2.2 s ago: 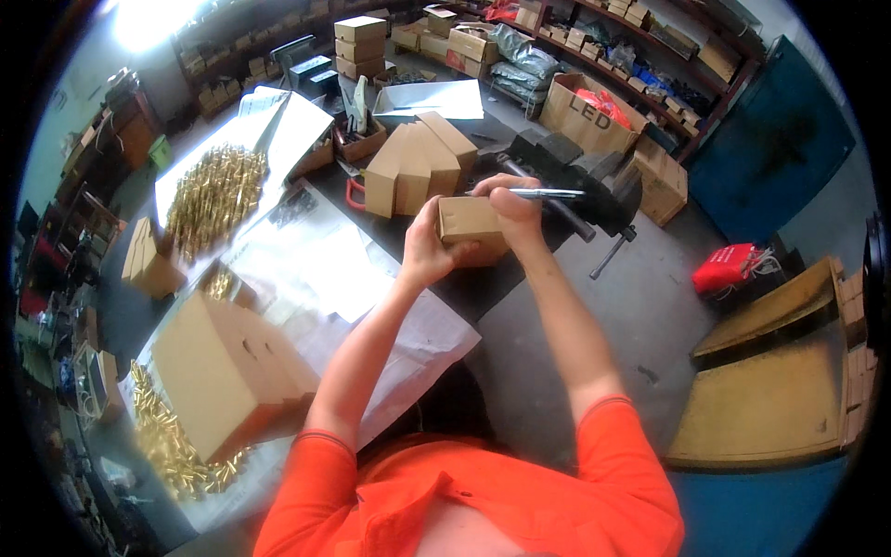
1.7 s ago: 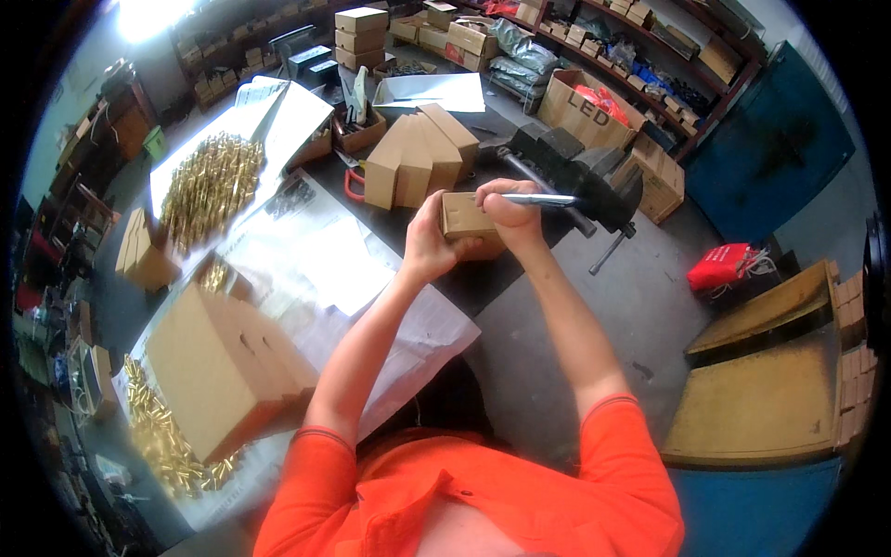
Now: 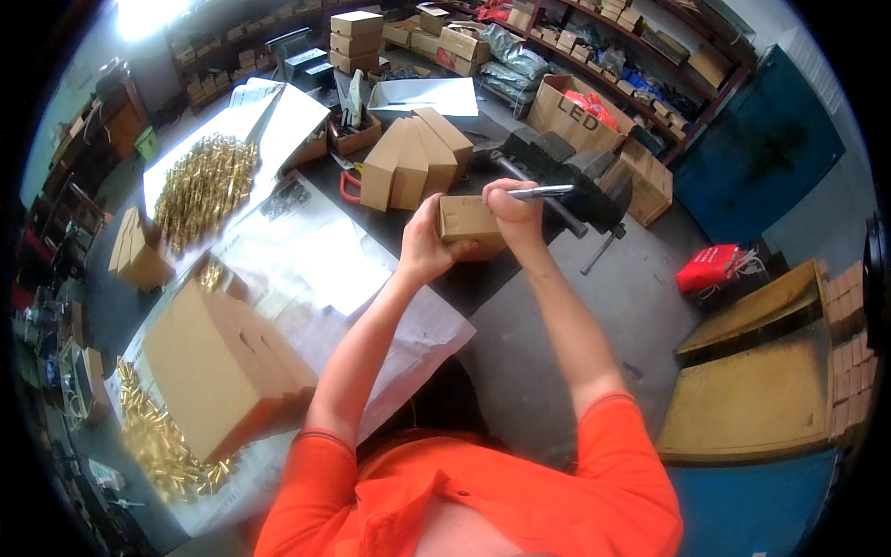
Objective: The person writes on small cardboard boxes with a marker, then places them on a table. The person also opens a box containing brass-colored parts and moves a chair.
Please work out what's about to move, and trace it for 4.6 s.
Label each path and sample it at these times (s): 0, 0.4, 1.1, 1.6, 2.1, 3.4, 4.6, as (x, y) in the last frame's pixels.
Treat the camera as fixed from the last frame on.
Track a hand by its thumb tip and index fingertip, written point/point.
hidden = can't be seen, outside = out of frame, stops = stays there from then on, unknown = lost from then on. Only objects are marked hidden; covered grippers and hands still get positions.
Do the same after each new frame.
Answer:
small closed cardboard box: (471, 226) (470, 225) (470, 224) (476, 224) (469, 225) (472, 224) (499, 214)
silver marker pen: (533, 192) (537, 193) (540, 186) (562, 188) (543, 205) (553, 195) hidden
right hand: (492, 195)/(483, 197) (499, 196)/(487, 200) (501, 191)/(495, 199) (508, 197)/(503, 206) (500, 210)/(486, 214) (510, 208)/(500, 213) (536, 219)/(523, 203)

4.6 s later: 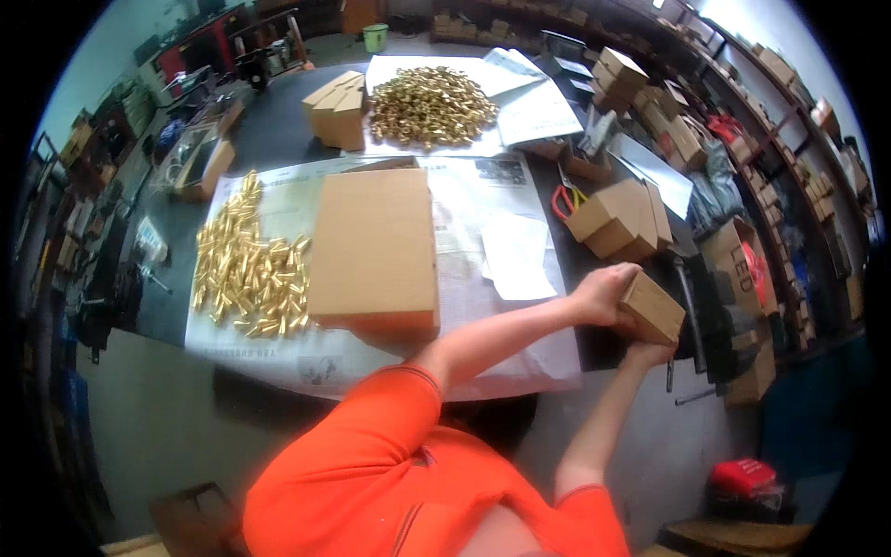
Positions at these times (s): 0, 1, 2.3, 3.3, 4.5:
small closed cardboard box: (650, 308) (556, 253) (393, 215) (395, 253) (395, 253)
silver marker pen: hidden (654, 233) (518, 217) hidden (462, 9)
open cardboard box of brass nuts: (383, 164) hidden hidden (390, 188) (368, 52)
left hand: (635, 325)/(642, 275) (479, 283)/(477, 174) (326, 245)/(352, 194) (368, 208)/(361, 217) (302, 68)/(303, 92)
right hand: (675, 333)/(673, 313) (677, 283)/(667, 244) (507, 208)/(465, 189) (445, 156)/(438, 156) (417, 11)/(411, 4)

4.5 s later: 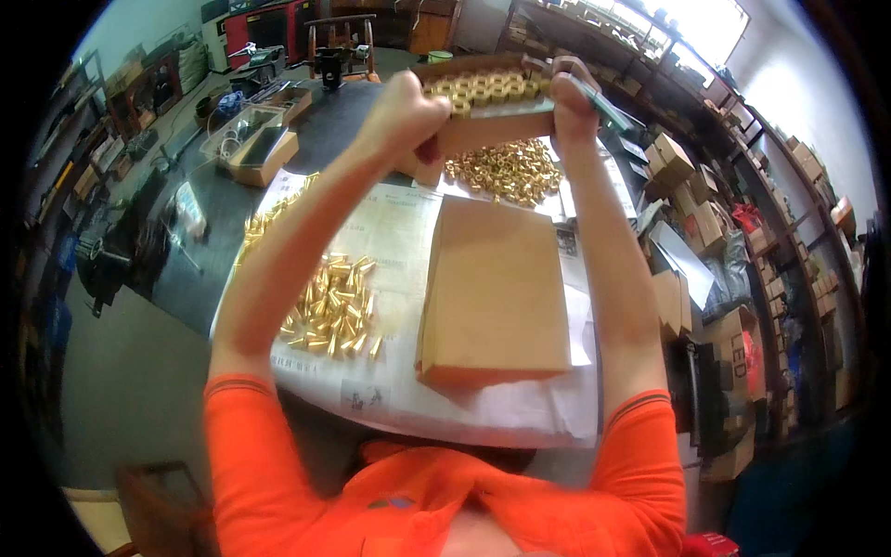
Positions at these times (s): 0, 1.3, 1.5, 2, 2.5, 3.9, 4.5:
small closed cardboard box: (496, 290) (496, 290) (496, 290) (496, 290) (426, 360) hidden (531, 338)
silver marker pen: (592, 97) (584, 305) (644, 262) (628, 233) (526, 323) hidden hidden
open cardboard box of brass nuts: (490, 103) (490, 226) (491, 235) (503, 244) (432, 246) (503, 326) (624, 350)
stack of closed cardboard boxes: (434, 369) (434, 369) (434, 369) (434, 369) (433, 379) hidden (517, 349)
left hand: (441, 103)/(433, 127) (357, 233)/(376, 211) (405, 210)/(417, 182) (428, 233)/(434, 190) (422, 287)/(429, 276) (426, 314)/(434, 308) (500, 318)/(505, 307)
right hand: (551, 84)/(548, 76) (618, 308)/(612, 294) (611, 231)/(607, 225) (575, 215)/(571, 207) (514, 311)/(503, 307) (567, 329)/(551, 324) (592, 369)/(575, 355)

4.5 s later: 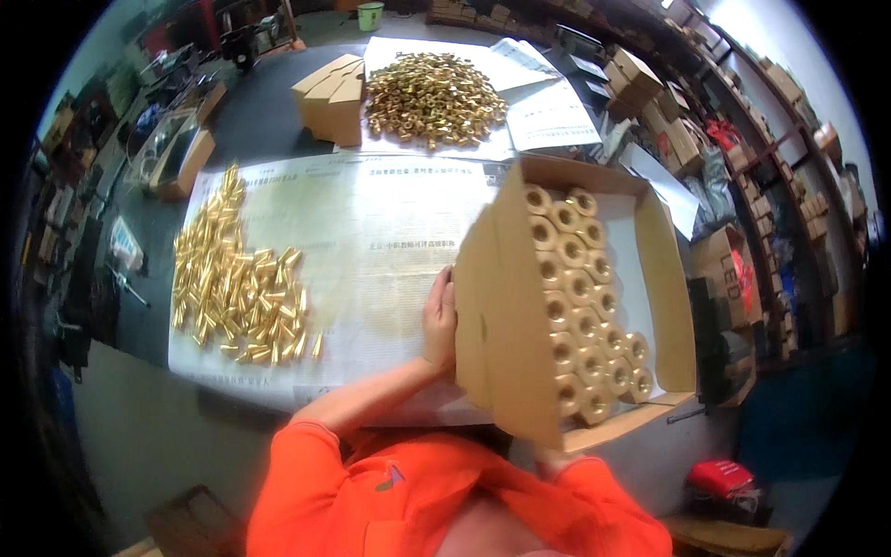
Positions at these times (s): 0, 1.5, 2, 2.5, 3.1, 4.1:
small closed cardboard box: (487, 299) (525, 371) (551, 386) (494, 301) stops
silver marker pen: hidden hidden (699, 341) (689, 411) (688, 380) outside
open cardboard box of brass nuts: (599, 299) (590, 267) (593, 272) (603, 285) (592, 258) (599, 267)
stack of closed cardboard boxes: (471, 317) (501, 407) stops
left hand: (446, 285)/(452, 268) (450, 257)/(455, 227) (483, 248)/(480, 199) (487, 183)/(507, 154) (479, 156)/(500, 136) (400, 206)/(406, 187)
right hand: (564, 327)/(542, 310) (681, 306)/(673, 277) (689, 314)/(687, 283) (696, 376)/(686, 318) (692, 347)/(678, 297) (623, 550)/(626, 493)

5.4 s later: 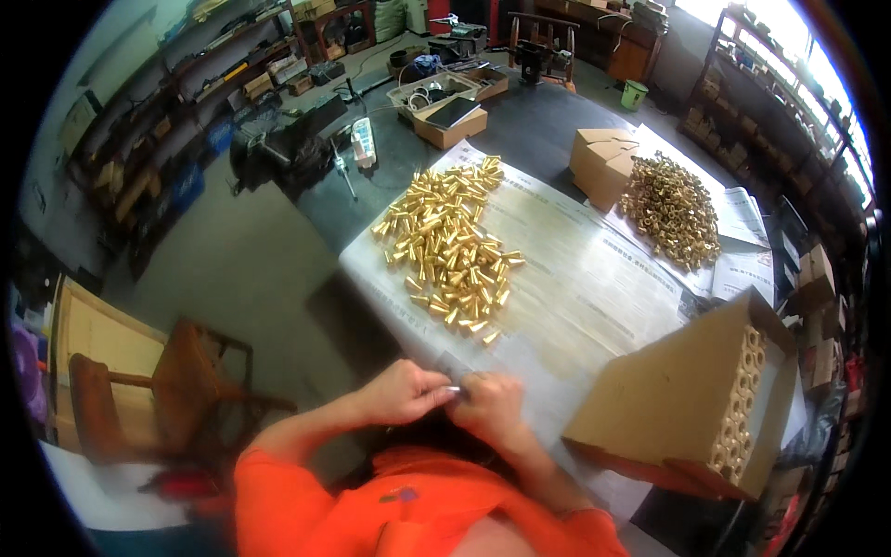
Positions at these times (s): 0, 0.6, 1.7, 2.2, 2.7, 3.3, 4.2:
silver marker pen: (454, 390) (529, 262) (370, 15) (375, 142) (297, 232) hidden hidden
left hand: (450, 397)/(445, 395) (443, 282)/(460, 278) (296, 49)/(318, 49) (332, 143)/(348, 152) (274, 215)/(292, 218) (250, 227)/(259, 233) (284, 202)/(292, 208)
right hand: (456, 395)/(469, 394) (589, 229)/(560, 274) outside/(329, 23) (462, 212)/(459, 191) (328, 293)/(320, 281) (411, 232)/(413, 234) (394, 206)/(397, 211)

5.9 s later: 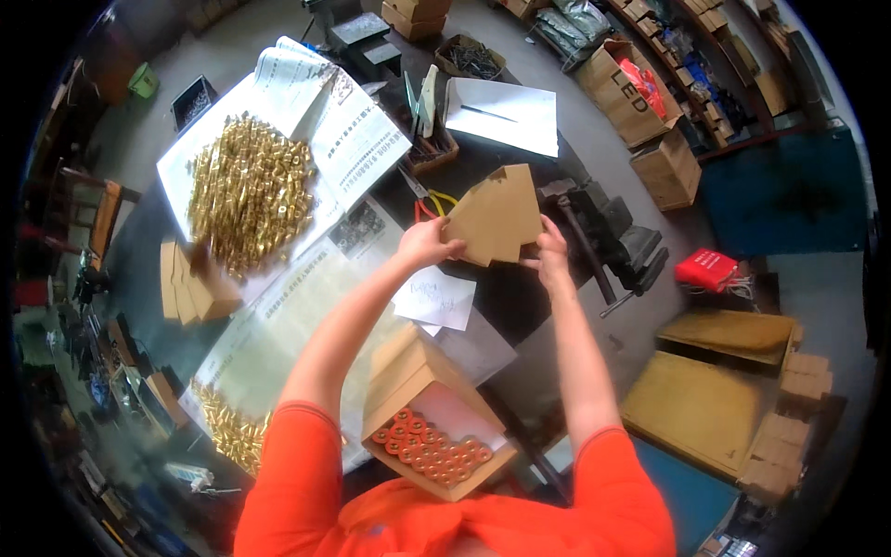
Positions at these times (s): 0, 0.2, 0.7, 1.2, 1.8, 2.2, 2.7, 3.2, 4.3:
staggered stack of small cardboard boxes: (494, 217) (485, 222) (211, 336) (151, 378) (141, 304) (141, 304) (141, 304) (141, 304) hidden
left hand: (458, 247)/(446, 230) (460, 259)/(458, 242) (200, 430)/(194, 405) (151, 437)/(143, 422) (168, 447)/(156, 430) outside outside outside outside
right hand: (535, 233)/(536, 214) (537, 251)/(532, 221) (268, 373)/(221, 349) (329, 495)/(313, 484) (333, 479)/(323, 466) (294, 530)/(288, 521) (323, 540)/(326, 538) outside outside

